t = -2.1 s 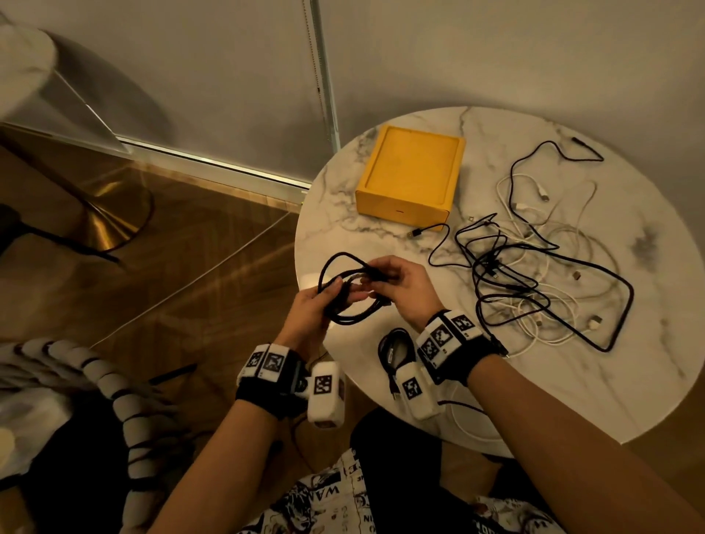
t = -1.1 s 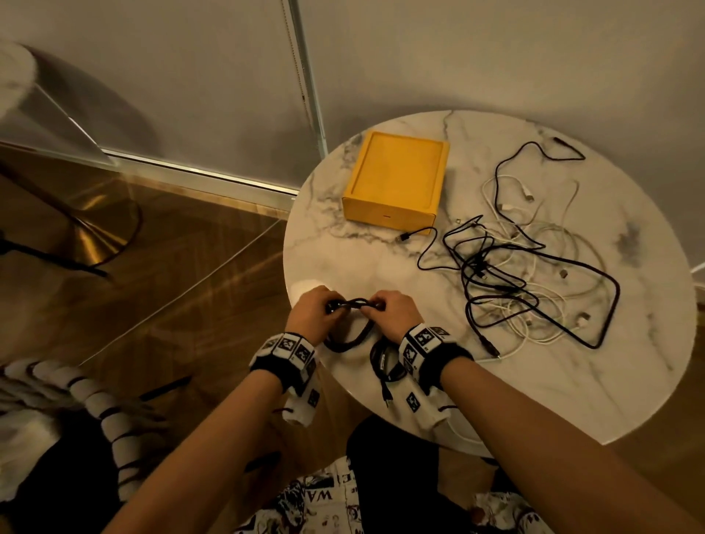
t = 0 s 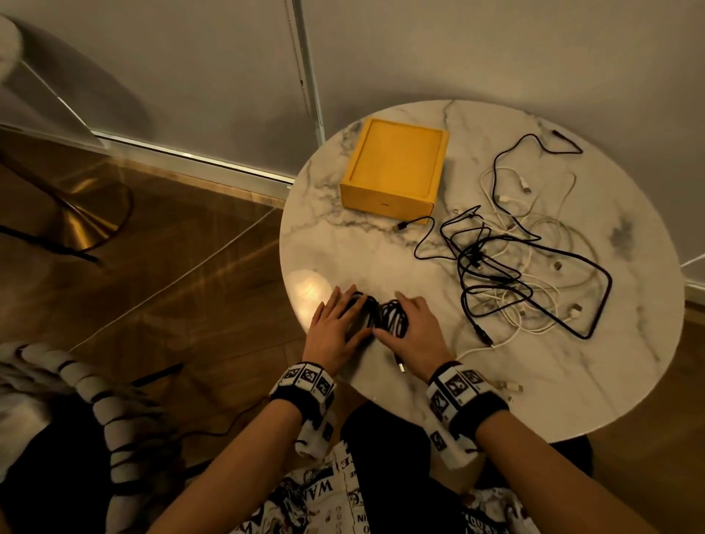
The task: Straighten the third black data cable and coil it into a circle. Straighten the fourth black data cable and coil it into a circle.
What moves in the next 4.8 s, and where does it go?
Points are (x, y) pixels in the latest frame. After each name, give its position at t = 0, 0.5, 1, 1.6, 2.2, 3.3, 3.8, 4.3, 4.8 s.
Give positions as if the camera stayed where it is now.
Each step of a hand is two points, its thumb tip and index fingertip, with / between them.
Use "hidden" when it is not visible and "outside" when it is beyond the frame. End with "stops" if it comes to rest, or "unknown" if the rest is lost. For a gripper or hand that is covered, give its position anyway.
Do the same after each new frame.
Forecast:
coiled black cable: (361, 314) (332, 319) (354, 321) (421, 335) hidden (391, 338) stops
small coiled black USB cable: (391, 320) (358, 307) (363, 319) (406, 338) hidden (404, 345) stops
thick black data cable: (535, 277) (535, 277) (535, 277) (540, 280) (535, 286) (638, 41) (604, 91) (532, 88) (630, 66)
long thin black cable: (508, 217) (508, 217) (508, 217) (508, 217) (508, 217) (653, 223) outside (621, 254) outside
left hand: (370, 325)/(362, 290) (340, 316)/(343, 304) (357, 324)/(360, 304) (384, 311)/(394, 306) (488, 295)/(482, 305) outside (677, 25)/(658, 59) outside (655, 12)/(643, 43)
right hand: (374, 327)/(397, 290) (342, 327)/(347, 293) (363, 324)/(362, 320) (473, 329)/(466, 323) (476, 364)/(458, 340) (704, 92)/(688, 107) (693, 103)/(698, 40) (632, 218)/(628, 222) (700, 56)/(675, 66)

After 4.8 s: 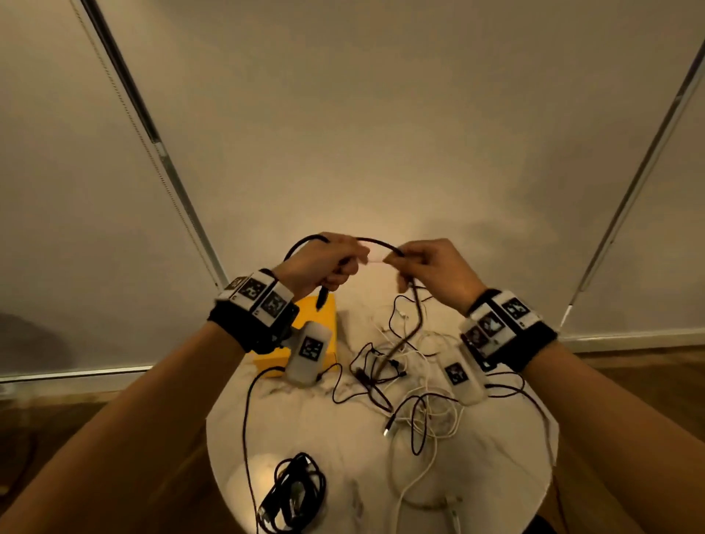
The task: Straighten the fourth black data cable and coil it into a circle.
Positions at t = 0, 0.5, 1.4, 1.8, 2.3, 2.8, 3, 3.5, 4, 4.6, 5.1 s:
thick black data cable: (388, 255) (404, 275) (383, 216) (352, 258) (400, 267) (356, 263) (351, 261) (337, 229) (323, 271) (370, 277) (342, 275)
left hand: (364, 247)/(364, 261) (283, 236)/(298, 245) (283, 174)/(301, 222) (328, 192)/(340, 189) (405, 315)/(415, 338) (384, 192)/(456, 236) (366, 197)/(419, 200) (318, 136)/(375, 144) (346, 229)/(331, 272) (372, 224)/(397, 277) (329, 212)/(379, 226)
right hand: (393, 259)/(388, 263) (483, 318)/(474, 326) (419, 220)/(416, 227) (358, 263)/(355, 266) (380, 192)/(374, 211) (373, 249)/(345, 253) (355, 264)/(347, 253) (329, 270)/(319, 274) (346, 314)/(335, 319) (382, 255)/(372, 261) (329, 321)/(335, 341)

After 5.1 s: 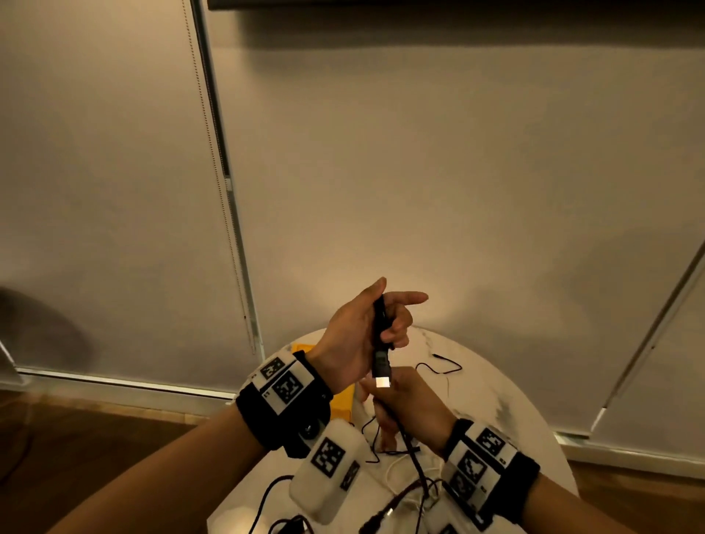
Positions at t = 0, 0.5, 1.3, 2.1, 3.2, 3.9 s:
thick black data cable: (381, 337) (355, 348) (381, 362) (367, 346) (380, 361) (397, 344)
left hand: (384, 280)/(426, 300) (374, 322)/(383, 354) (376, 315)/(379, 362) (363, 303)/(355, 319) (372, 316)/(364, 333) (387, 307)/(400, 303)
right hand: (363, 380)/(366, 401) (386, 373)/(373, 378) (382, 343)/(375, 362) (394, 336)/(387, 342) (407, 358)/(398, 356) (416, 331)/(398, 356)

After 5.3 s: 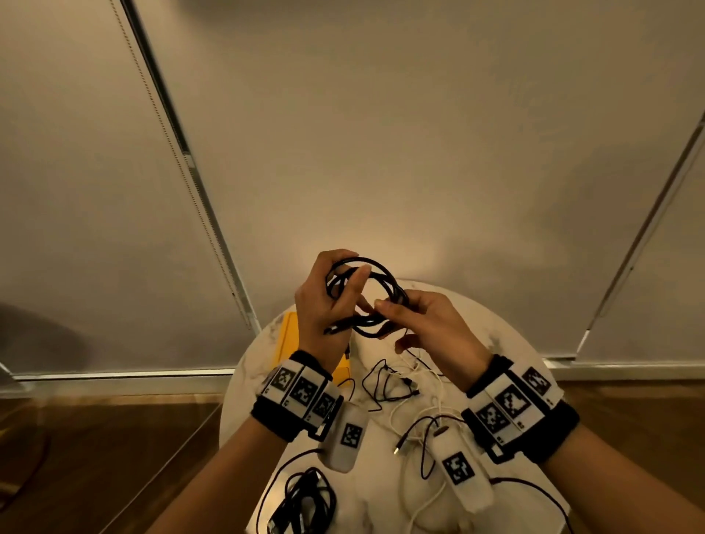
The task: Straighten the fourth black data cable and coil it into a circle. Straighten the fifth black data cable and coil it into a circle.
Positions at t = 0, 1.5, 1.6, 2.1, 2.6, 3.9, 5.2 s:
thick black data cable: (366, 297) (351, 380) (349, 397) (340, 400) (335, 431) (296, 500) hidden
left hand: (361, 264)/(354, 258) (355, 347)/(354, 345) (351, 351)/(354, 343) (316, 363)/(333, 353) (311, 402)/(323, 397) (277, 485)/(282, 471) unknown
right hand: (379, 300)/(374, 310) (365, 378)/(364, 368) (365, 389)/(362, 383) (361, 407)/(365, 372) (363, 405)/(367, 399) (335, 500)/(327, 485) unknown

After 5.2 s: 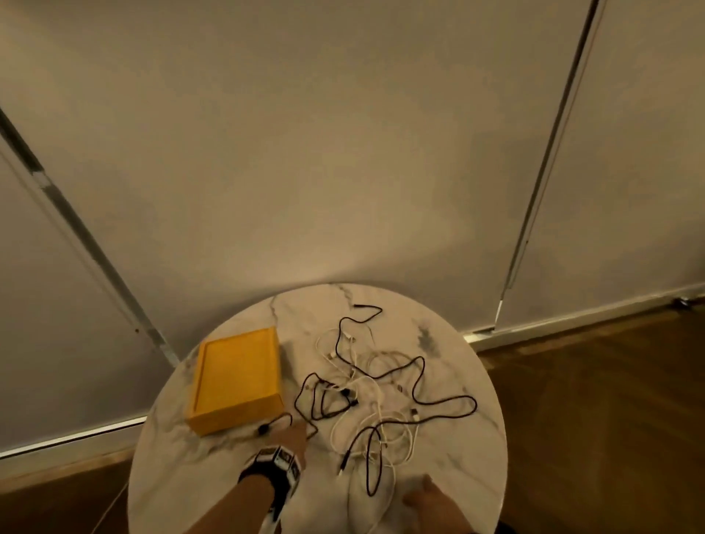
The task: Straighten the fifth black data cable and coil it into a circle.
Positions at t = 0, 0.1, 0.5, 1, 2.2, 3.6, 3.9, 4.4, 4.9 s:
short thin black cable: (304, 414) (304, 430) (314, 396) (310, 420) (303, 530) outside outside outside outside

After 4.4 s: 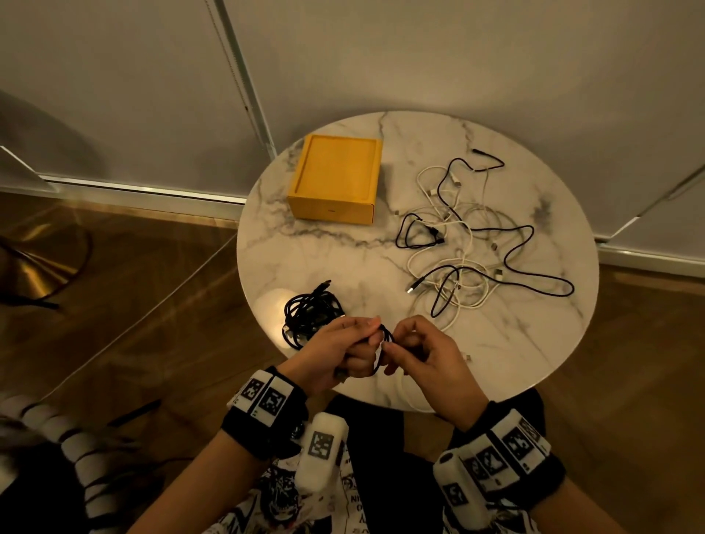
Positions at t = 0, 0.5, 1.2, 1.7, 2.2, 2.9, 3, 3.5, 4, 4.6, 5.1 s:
short thin black cable: (383, 346) (384, 350) (433, 336) (408, 320) (338, 322) (306, 314) (306, 314) (317, 309) stops
long thin black cable: (520, 242) (520, 242) (520, 242) (520, 242) (520, 242) (520, 242) (520, 242) (520, 242) (520, 242) (514, 244) (496, 255)
left hand: (378, 315)/(372, 342) (384, 317)/(385, 324) (416, 302)/(417, 315) (403, 288)/(404, 296) (339, 300)/(339, 296) (304, 301)/(303, 304) (303, 300)/(301, 302) (290, 310)/(296, 306) (313, 295)/(330, 295) (371, 311)/(386, 306) (406, 276)/(398, 296)
right hand: (387, 345)/(392, 345) (396, 331)/(392, 349) (444, 309)/(446, 304) (433, 314)/(418, 311) (369, 327)/(357, 332) (414, 360)/(407, 367) (416, 359)/(409, 367) (436, 355)/(428, 362) (430, 324)/(425, 326) (432, 292)/(430, 279) (438, 335)/(434, 317)

